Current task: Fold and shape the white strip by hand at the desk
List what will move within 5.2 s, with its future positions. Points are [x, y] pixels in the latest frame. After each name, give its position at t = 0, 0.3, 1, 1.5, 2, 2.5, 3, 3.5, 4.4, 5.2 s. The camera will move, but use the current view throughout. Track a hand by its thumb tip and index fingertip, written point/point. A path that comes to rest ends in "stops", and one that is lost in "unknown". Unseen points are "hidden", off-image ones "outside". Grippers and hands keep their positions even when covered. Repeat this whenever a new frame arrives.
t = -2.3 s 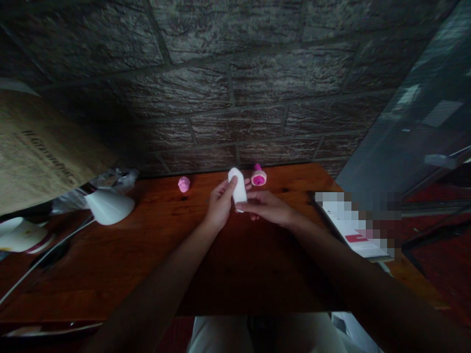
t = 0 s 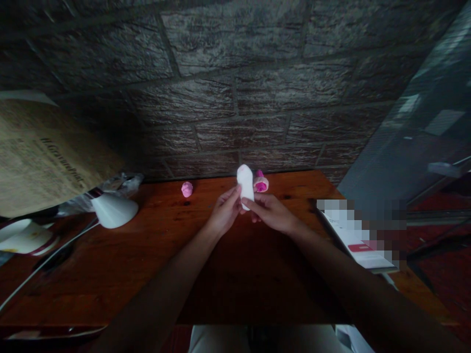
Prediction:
white oval strip: [246, 187] [246, 188] [240, 195] [239, 194] [238, 195] [237, 192] [242, 195] [244, 196] [240, 190] [239, 189]
left hand: [244, 187]/[249, 195] [244, 185]/[248, 196] [244, 188]/[258, 186] [230, 178]/[253, 182] [228, 181]/[249, 184] [234, 183]/[237, 188] [242, 188]/[245, 191] [244, 189]/[246, 197] [237, 183]/[242, 188] [238, 183]/[245, 184]
right hand: [241, 200]/[243, 211] [241, 201]/[243, 211] [238, 208]/[239, 219] [237, 210]/[239, 221] [237, 212]/[237, 222] [239, 201]/[238, 208] [246, 189]/[236, 203] [246, 191]/[238, 202] [244, 195]/[239, 204] [239, 204]/[236, 208]

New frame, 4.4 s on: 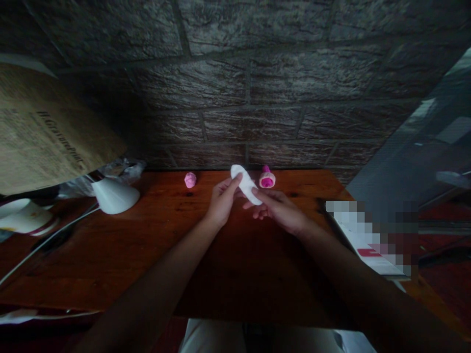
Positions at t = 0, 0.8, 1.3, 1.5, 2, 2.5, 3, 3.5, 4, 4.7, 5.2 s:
left hand: [244, 176]/[249, 182] [245, 176]/[252, 178] [244, 175]/[251, 177] [245, 176]/[252, 178] [253, 186]/[256, 189] [254, 187]/[257, 187] [240, 172]/[256, 176] [234, 169]/[258, 176] [234, 169]/[259, 176] [237, 171]/[255, 177] [245, 178]/[250, 180]
right hand: [251, 189]/[245, 198] [245, 198]/[241, 202] [241, 205]/[240, 210] [243, 202]/[241, 211] [243, 200]/[241, 209] [243, 199]/[240, 209] [249, 192]/[237, 208] [254, 186]/[237, 207] [252, 188]/[235, 207] [249, 191]/[235, 206] [246, 194]/[239, 207]

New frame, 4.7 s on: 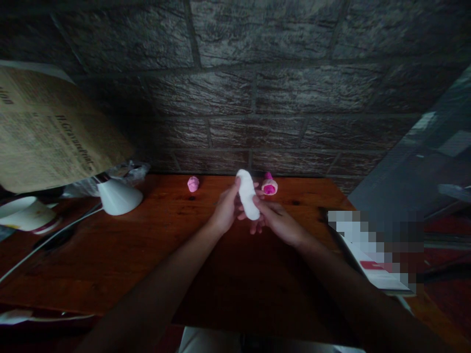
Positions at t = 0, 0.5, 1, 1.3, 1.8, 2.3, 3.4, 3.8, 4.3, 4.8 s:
white oval strip: [247, 194] [247, 195] [247, 197] [250, 199] [253, 201] [253, 202] [247, 190] [249, 188] [247, 187] [240, 187]
left hand: [242, 177]/[259, 183] [249, 184]/[254, 186] [248, 182]/[255, 183] [249, 181]/[259, 184] [246, 178]/[259, 182] [248, 181]/[254, 184] [251, 184]/[256, 186] [256, 191]/[259, 194] [253, 188]/[254, 189] [248, 185]/[244, 187]
right hand: [252, 197]/[237, 211] [250, 200]/[242, 213] [249, 201]/[241, 208] [252, 197]/[244, 207] [254, 196]/[244, 204] [253, 196]/[244, 207] [248, 202]/[243, 212] [248, 203]/[244, 213] [248, 202]/[244, 211] [266, 188]/[261, 191]

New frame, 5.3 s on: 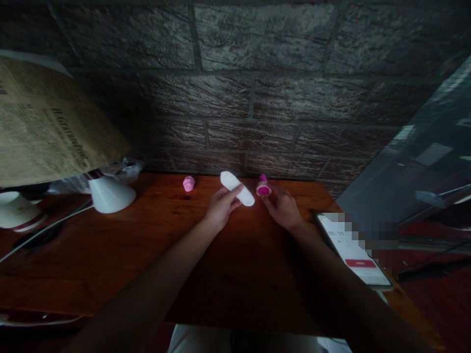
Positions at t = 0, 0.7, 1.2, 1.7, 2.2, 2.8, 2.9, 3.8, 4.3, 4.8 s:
white oval strip: [238, 188] [242, 191] [244, 190] [242, 189] [243, 188] [240, 185] [240, 186] [249, 187] stops
left hand: [244, 187]/[241, 188] [249, 192]/[246, 190] [239, 176]/[249, 181] [236, 176]/[250, 181] [240, 180]/[249, 185] [235, 175]/[246, 184] [235, 176]/[247, 184] [251, 188]/[254, 193] stops
right hand: [263, 194]/[260, 186] [249, 198]/[244, 203] [251, 195]/[246, 202] [250, 197]/[243, 204] [251, 197]/[246, 203] [247, 203]/[241, 203] [244, 209]/[239, 205] [243, 205]/[241, 208] [241, 206]/[239, 211] [242, 204]/[240, 208]

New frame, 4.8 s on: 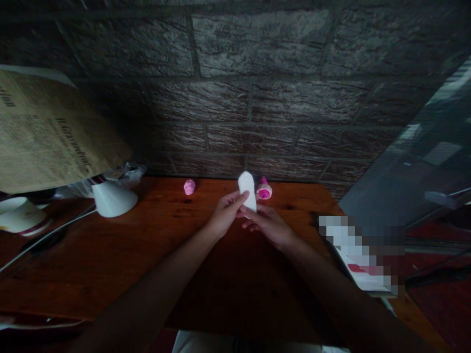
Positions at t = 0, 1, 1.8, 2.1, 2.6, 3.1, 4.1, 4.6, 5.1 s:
white oval strip: [247, 192] [245, 196] [252, 201] [254, 204] [254, 209] [255, 212] [240, 194] stops
left hand: [249, 194]/[253, 197] [247, 192]/[250, 193] [250, 195]/[249, 198] [252, 198]/[249, 202] [253, 199]/[252, 203] [252, 198]/[250, 207] [242, 188]/[241, 190] [243, 189]/[243, 189] [249, 196]/[246, 193]
right hand: [240, 209]/[239, 212] [237, 213]/[236, 217] [255, 191]/[243, 204] [255, 190]/[244, 205] [256, 190]/[242, 206] [259, 187]/[243, 208] [249, 196]/[240, 208] [246, 202]/[242, 212] [244, 204]/[242, 212]

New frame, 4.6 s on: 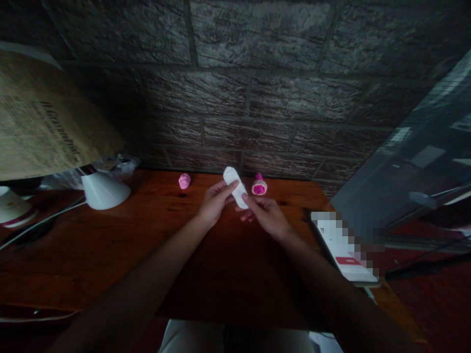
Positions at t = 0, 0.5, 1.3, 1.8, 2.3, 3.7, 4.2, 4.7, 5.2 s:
left hand: [239, 182]/[239, 183] [245, 189]/[242, 186] [244, 187]/[247, 188] [245, 188]/[246, 189] [240, 181]/[244, 189] [246, 189]/[249, 193] [249, 194]/[249, 197] [246, 189]/[249, 195] [245, 187]/[250, 188]
right hand: [241, 195]/[238, 205] [239, 197]/[237, 205] [242, 196]/[241, 207] [243, 195]/[243, 206] [242, 197]/[243, 208] [236, 205]/[235, 206] [236, 205]/[234, 209] [239, 200]/[234, 208] [237, 200]/[231, 208]

